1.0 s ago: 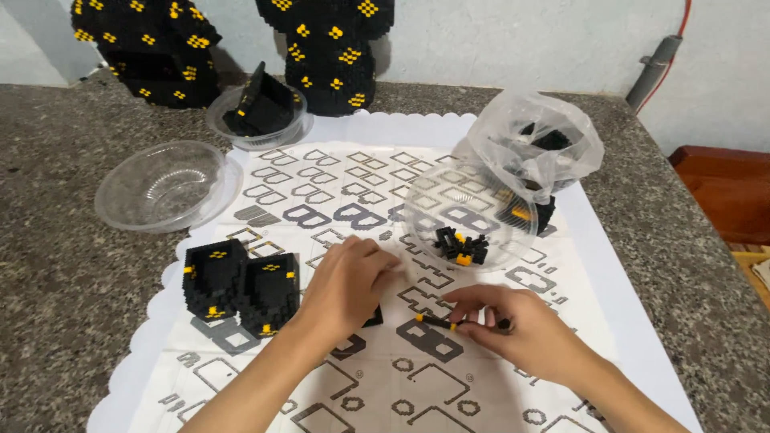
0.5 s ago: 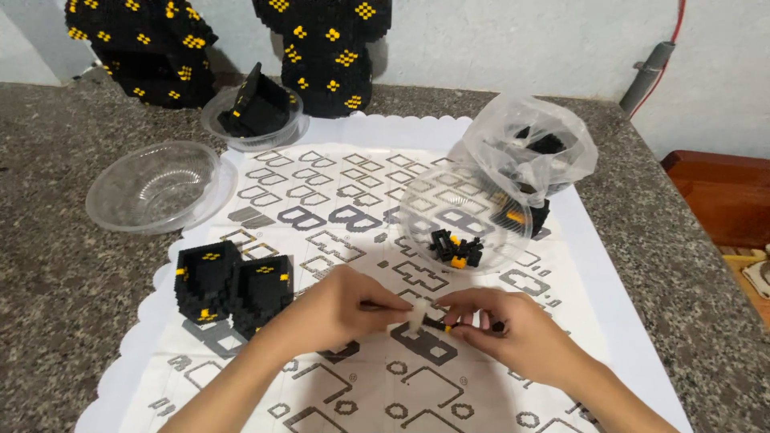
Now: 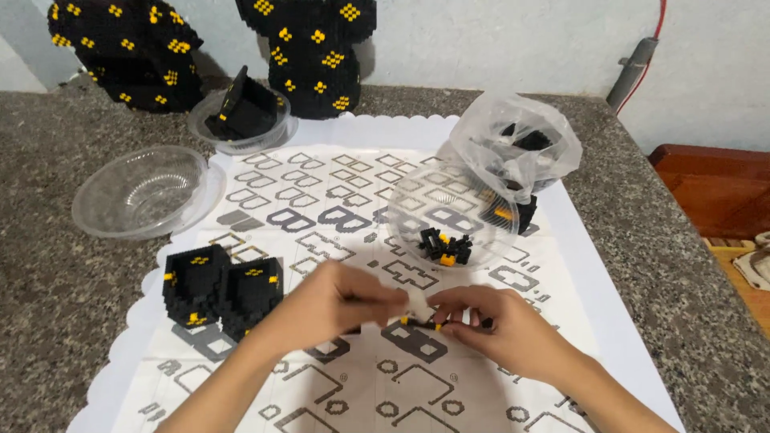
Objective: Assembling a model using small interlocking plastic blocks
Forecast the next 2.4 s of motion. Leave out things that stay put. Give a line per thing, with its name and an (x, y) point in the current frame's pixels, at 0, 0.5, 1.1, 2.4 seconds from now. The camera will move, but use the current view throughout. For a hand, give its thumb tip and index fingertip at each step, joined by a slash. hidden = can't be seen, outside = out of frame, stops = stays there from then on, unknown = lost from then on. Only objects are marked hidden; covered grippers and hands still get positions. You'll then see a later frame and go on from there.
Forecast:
black block strip with yellow ends: (421, 324) (423, 324) (431, 302) (492, 252)
left hand: (402, 310)/(402, 316) (387, 286)/(396, 274) (415, 304)/(417, 291) (415, 308)/(421, 285)
right hand: (455, 326)/(429, 305) (452, 326)/(429, 306) (458, 315)/(448, 288) (498, 264)/(491, 246)

